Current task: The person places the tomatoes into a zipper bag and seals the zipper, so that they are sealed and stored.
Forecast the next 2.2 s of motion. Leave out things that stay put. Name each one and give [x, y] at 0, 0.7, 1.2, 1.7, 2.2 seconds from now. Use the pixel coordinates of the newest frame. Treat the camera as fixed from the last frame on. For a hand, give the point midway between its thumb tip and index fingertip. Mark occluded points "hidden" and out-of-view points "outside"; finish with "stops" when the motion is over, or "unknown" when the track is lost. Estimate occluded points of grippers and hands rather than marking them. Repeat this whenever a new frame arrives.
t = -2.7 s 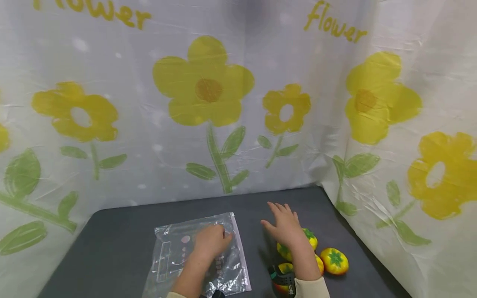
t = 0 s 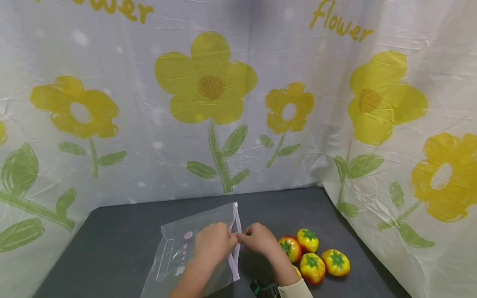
clear plastic zipper bag: [192, 252] [184, 254] [184, 250] [185, 241] [184, 240]
left hand: [223, 240] [201, 231] [179, 222] [199, 224] [201, 224]
right hand: [237, 240] [229, 248] [233, 247] [231, 238] [259, 219]

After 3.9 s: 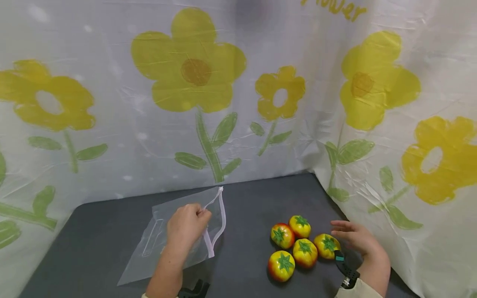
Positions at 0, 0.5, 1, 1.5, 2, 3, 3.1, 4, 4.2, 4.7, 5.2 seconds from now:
clear plastic zipper bag: [177, 236] [167, 232] [166, 233] [169, 235] [171, 235] [175, 235] [175, 236] [178, 237] [178, 237] [182, 242] [182, 241]
yellow-red tomato: [326, 246] [325, 245] [327, 238] [314, 224] [289, 219] [245, 217] [242, 219] [225, 221] [225, 221] [206, 241] [206, 241]
left hand: [195, 218] [185, 215] [186, 216] [190, 217] [191, 217] [196, 218] [197, 218] [204, 219] stops
right hand: [325, 226] [322, 235] [323, 229] [311, 215] [285, 211] [244, 209] [240, 211] [223, 215] [223, 216] [223, 227] [227, 223]

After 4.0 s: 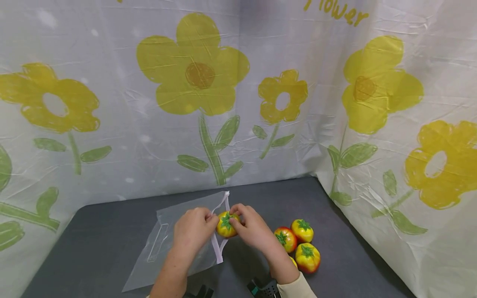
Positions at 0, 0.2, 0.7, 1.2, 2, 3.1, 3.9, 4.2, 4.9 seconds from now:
yellow-red tomato: [227, 224] [228, 224] [208, 245] stops
yellow-red tomato: [302, 231] [302, 231] [302, 231] [302, 231] hidden [302, 230] [303, 228] [305, 223] [296, 210]
right hand: [226, 217] [225, 219] [225, 230] [229, 226] [270, 211] [302, 224] [302, 224] [304, 219] [294, 207]

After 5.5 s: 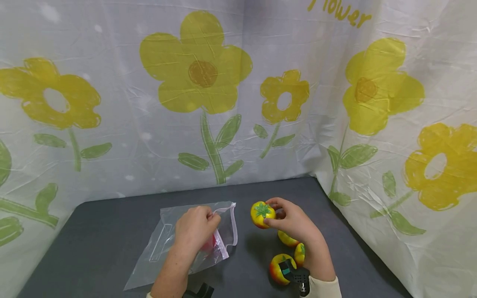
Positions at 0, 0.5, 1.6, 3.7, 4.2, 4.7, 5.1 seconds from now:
yellow-red tomato: [262, 214] [244, 224] [227, 232] hidden hidden [187, 233] [187, 233]
left hand: [204, 221] [206, 222] [210, 222] [216, 225] stops
right hand: [260, 212] [240, 222] [220, 232] unknown

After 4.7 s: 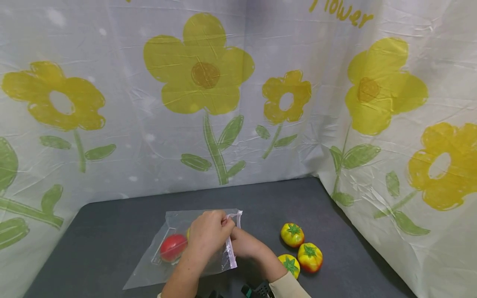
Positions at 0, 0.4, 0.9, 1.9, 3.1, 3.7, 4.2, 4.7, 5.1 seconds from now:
yellow-red tomato: [292, 234] [292, 234] [292, 234] [292, 234] [291, 235] [287, 235] [285, 226] [274, 221] [260, 224]

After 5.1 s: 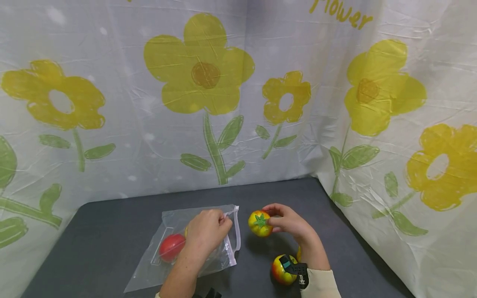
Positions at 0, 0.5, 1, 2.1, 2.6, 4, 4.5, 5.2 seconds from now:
yellow-red tomato: [260, 223] [247, 227] [235, 236] [215, 252] [213, 255] [219, 245] stops
right hand: [260, 216] [246, 219] [232, 227] [213, 243] [211, 242] [236, 223] [255, 218] [289, 227]

